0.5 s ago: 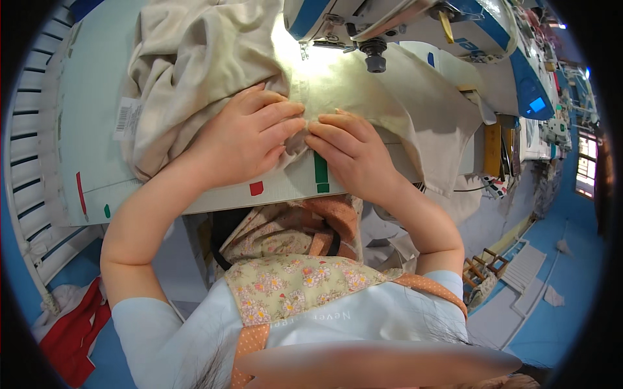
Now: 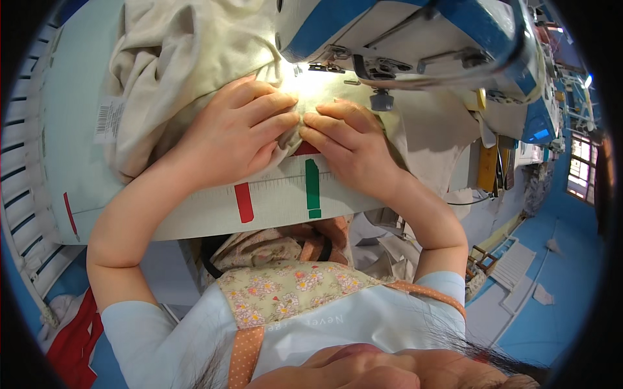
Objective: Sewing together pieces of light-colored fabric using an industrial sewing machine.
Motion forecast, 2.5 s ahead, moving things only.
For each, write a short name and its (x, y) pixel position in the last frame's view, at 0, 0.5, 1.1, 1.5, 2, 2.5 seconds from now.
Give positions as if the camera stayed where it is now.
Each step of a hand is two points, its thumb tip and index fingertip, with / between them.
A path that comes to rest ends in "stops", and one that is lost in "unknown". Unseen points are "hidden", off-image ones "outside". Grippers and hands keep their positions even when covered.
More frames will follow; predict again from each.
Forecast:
cream fabric garment: (248, 60) (230, 43) (221, 37) (211, 28) (198, 29) (194, 35)
left hand: (272, 140)/(293, 117) (267, 125)/(294, 97) (264, 111)/(286, 89) (262, 95)/(282, 78) (262, 83)/(284, 65) (265, 93)/(290, 74)
right hand: (324, 149)/(307, 132) (332, 130)/(308, 113) (327, 120)/(300, 107) (317, 112)/(299, 92) (324, 108)/(306, 92) (328, 108)/(312, 90)

